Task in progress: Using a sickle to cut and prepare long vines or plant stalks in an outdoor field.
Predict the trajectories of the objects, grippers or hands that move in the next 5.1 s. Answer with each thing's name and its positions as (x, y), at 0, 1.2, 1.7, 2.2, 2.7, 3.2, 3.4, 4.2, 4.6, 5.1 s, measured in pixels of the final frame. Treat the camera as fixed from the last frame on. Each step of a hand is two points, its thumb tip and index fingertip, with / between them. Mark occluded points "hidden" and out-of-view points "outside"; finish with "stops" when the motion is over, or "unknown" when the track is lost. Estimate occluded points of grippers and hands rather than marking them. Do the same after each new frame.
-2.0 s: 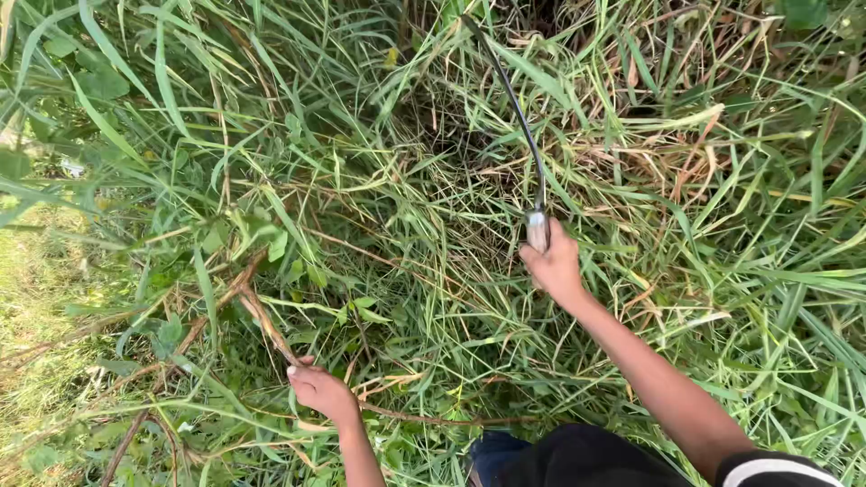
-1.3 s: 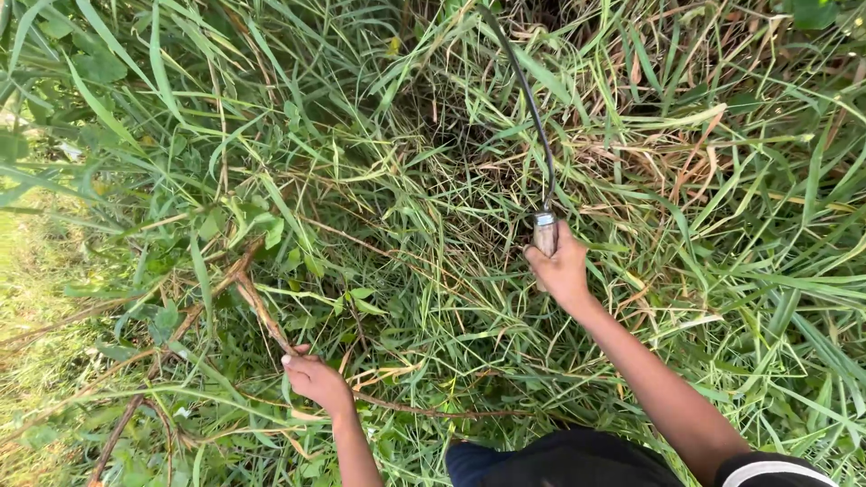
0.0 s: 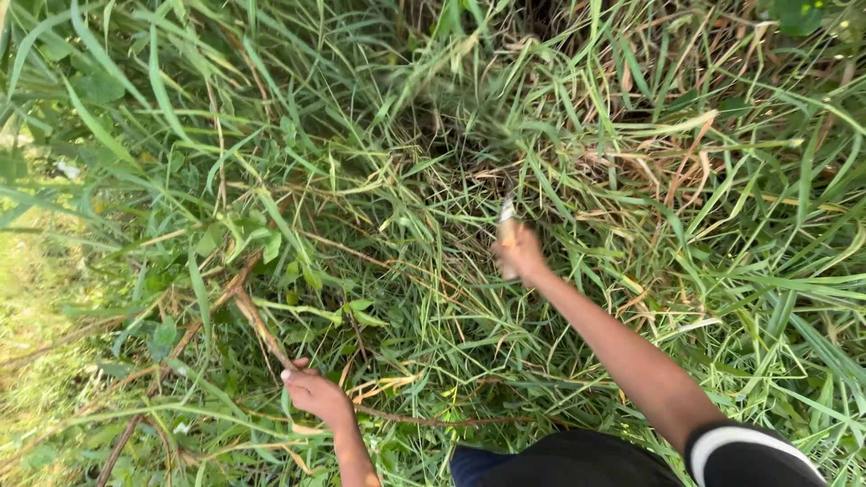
curved sickle with wooden handle: (514, 183) (570, 206) (621, 198) (680, 169) (717, 137) (614, 169) (524, 223) (592, 145) (684, 58) (622, 86)
leafy green vine shoot: hidden outside outside outside outside (462, 16) (477, 41) (505, 68) (558, 101) (460, 30)
left hand: (288, 372)/(308, 363) (290, 375)/(312, 368) (284, 197)/(255, 185) unknown
right hand: (494, 243)/(499, 234) (599, 372)/(583, 357) (604, 380)/(595, 350) (612, 359)/(614, 333) (621, 327)/(628, 305) (594, 310)/(611, 292) (601, 305)/(614, 279) (718, 199)/(738, 178) (736, 140)/(753, 135) (695, 198)/(720, 178)

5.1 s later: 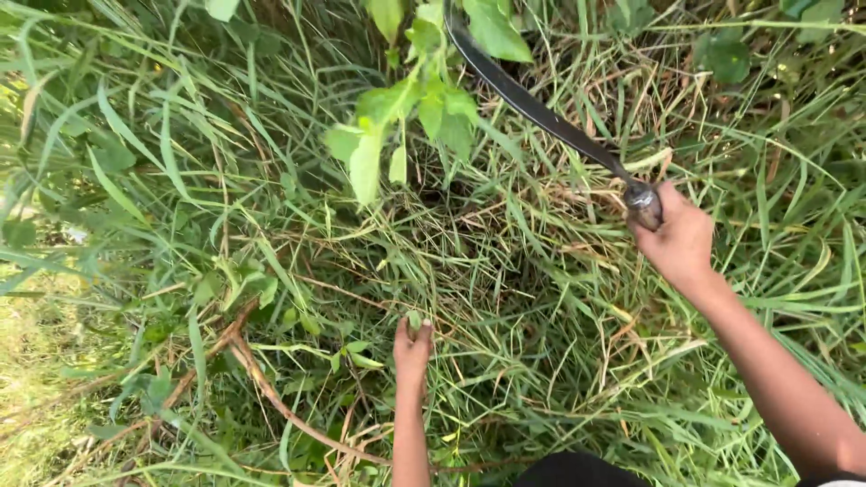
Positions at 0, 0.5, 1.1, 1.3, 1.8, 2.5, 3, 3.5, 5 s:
curved sickle with wooden handle: (558, 127) (563, 135) (534, 189) (538, 215) (510, 170) (607, 110) (548, 163) (573, 173) (578, 348)
leafy green vine shoot: (422, 88) (438, 80) (417, 58) (412, 71) (436, 118) (481, 159) (569, 120) (573, 131) hidden
left hand: (427, 323)/(410, 313) (414, 193)/(359, 177) (400, 176)/(398, 210) (386, 192)/(385, 226) (406, 233)/(409, 255) (443, 262)/(436, 288) (428, 333)/(437, 343) (435, 388)/(442, 392) (458, 283)/(468, 295)
right hand: (632, 217)/(649, 199) (619, 231)/(645, 222) (604, 252)/(624, 238) (603, 277)/(620, 262) (610, 219)/(613, 211) (681, 175)/(691, 162) (630, 234)/(645, 238) (593, 290)/(616, 281) (597, 431)/(598, 420)

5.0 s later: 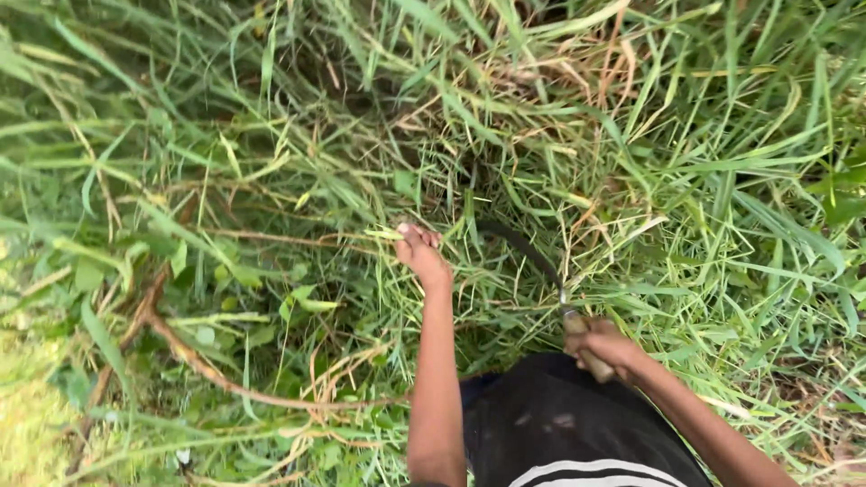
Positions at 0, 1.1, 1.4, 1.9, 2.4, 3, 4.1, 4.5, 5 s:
curved sickle with wooden handle: (544, 268) (541, 265) (538, 254) (519, 258) (544, 240) (525, 233) (559, 291) (619, 320) (604, 314)
bare green stalk: hidden hidden hidden hidden (473, 268) (466, 304) (477, 289) (484, 263) (486, 233)
left hand: (404, 226)/(418, 236) (406, 282)/(422, 289) (393, 282)/(418, 288) (409, 250)/(426, 253) (402, 282)/(420, 284) (315, 186)/(269, 184) (355, 188)/(344, 204) (501, 315)/(490, 316) (488, 273)/(479, 263)
right hand: (569, 348)/(569, 336) (588, 328)/(595, 304) (588, 323)/(596, 305) (548, 320)/(552, 290) (557, 299)/(558, 301) (546, 294)/(549, 294) (597, 372)/(605, 350) (631, 430)/(638, 407) (615, 425)/(624, 411)

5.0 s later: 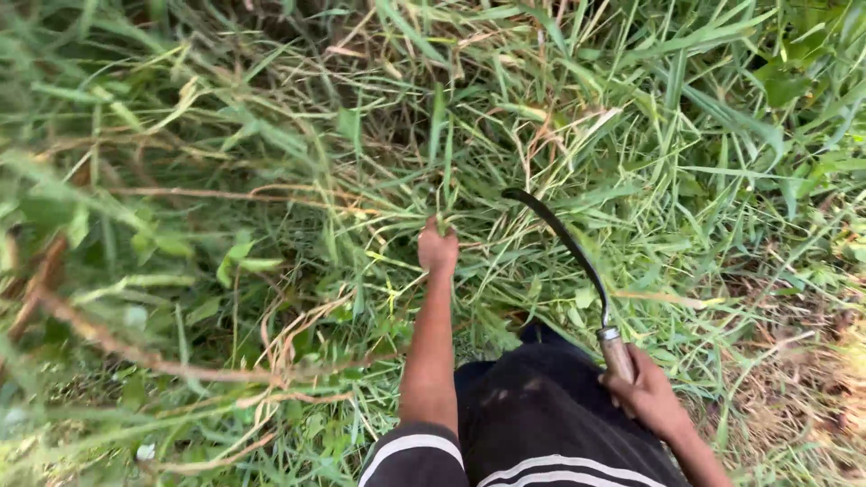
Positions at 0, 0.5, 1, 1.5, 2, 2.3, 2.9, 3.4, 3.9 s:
curved sickle with wooden handle: (585, 264) (549, 222) (503, 215) (495, 217) (539, 47) (304, 234) (336, 78) (190, 335) outside
bare green stalk: (447, 183) (437, 186) (430, 223) (420, 279) (433, 354) outside outside (331, 425) hidden
left hand: (453, 229)/(441, 218) (424, 211)/(420, 203) (356, 249)/(396, 240) (382, 260)/(362, 252) (324, 366)/(322, 354) outside outside (314, 432)/(297, 426) (358, 398)/(333, 393)
right hand: (602, 378)/(609, 361) (584, 327)/(583, 308) (549, 317)/(542, 294) (535, 323)/(531, 302) (526, 246)/(516, 215) (389, 324)/(379, 301) (407, 279)/(408, 257) (230, 351)/(207, 333) (282, 430)/(273, 443)

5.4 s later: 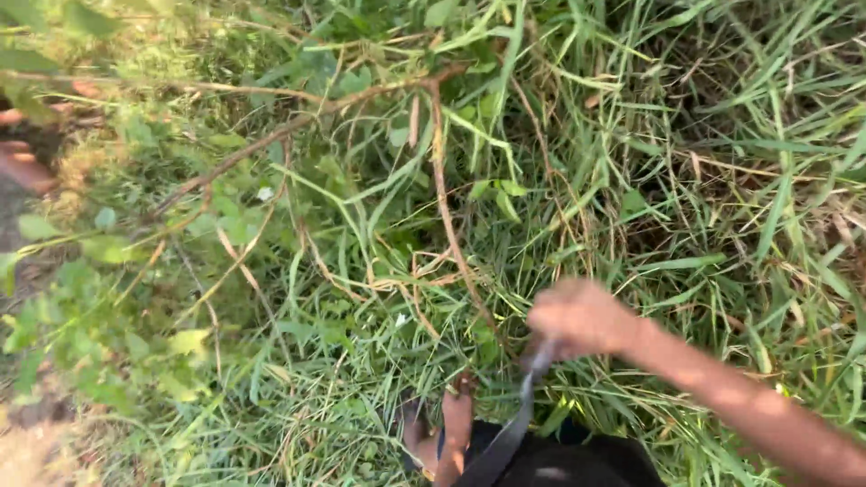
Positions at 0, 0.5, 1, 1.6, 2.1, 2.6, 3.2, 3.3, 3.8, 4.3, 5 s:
curved sickle with wooden handle: (511, 433) (513, 449) (492, 425) (471, 322) (517, 351) (513, 354) (630, 311) (648, 308) (647, 294) (634, 283) (677, 323)
bare green stalk: hidden hidden hidden hidden (459, 384) (438, 310) (531, 292) (542, 290) (563, 261) (551, 246) (654, 323)
left hand: (466, 379)/(468, 374) (476, 405)/(468, 402) (487, 437)/(455, 433) (497, 430)/(489, 430) (444, 372)/(445, 368) (436, 319)/(443, 319) (524, 302)/(528, 297) (536, 298)/(537, 293) (555, 280)/(567, 279) (564, 293)/(547, 243) (624, 338)/(635, 347)
right hand: (549, 310)/(556, 309) (517, 335)/(535, 327) (517, 326)/(541, 326) (600, 294)/(599, 291) (598, 420)/(608, 399) (573, 430)/(583, 414) (612, 421)/(627, 414) (617, 418)/(632, 422) (625, 400)/(638, 397) (625, 392)/(636, 383) (635, 404)/(645, 401)

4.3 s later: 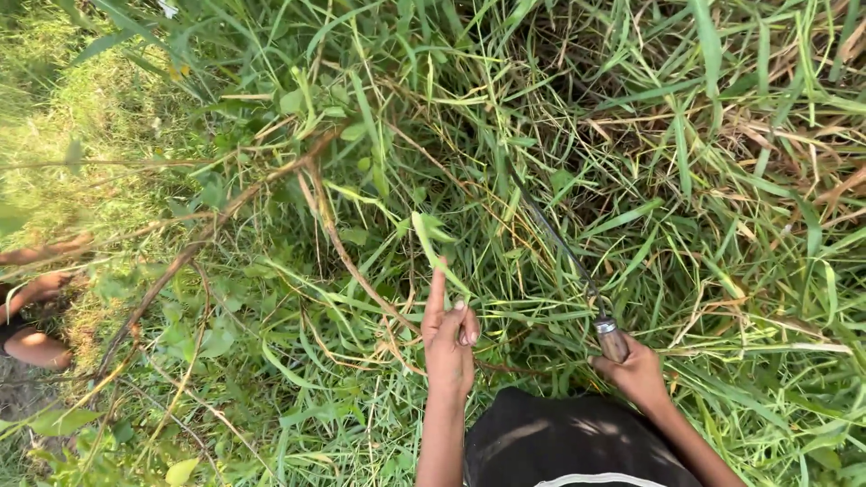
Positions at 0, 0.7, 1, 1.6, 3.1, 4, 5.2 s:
curved sickle with wooden handle: (568, 254) (619, 277) (632, 275) (629, 277) (611, 279) (610, 277) (602, 289)
bare green stalk: (441, 265) (551, 304) (574, 325) (528, 291) (512, 278) (504, 246) (537, 299)
left hand: (464, 306)/(440, 262) (526, 329)/(545, 331) (557, 335)/(560, 329) (517, 302)/(515, 309) (523, 331)/(514, 331) (466, 306)/(458, 319) (499, 299)/(472, 278)
right hand: (593, 361)/(603, 347) (605, 369)/(616, 361) (610, 367)/(623, 368) (611, 368)/(624, 369) (607, 367)/(617, 360) (608, 367)/(618, 360) (611, 375)/(618, 365)

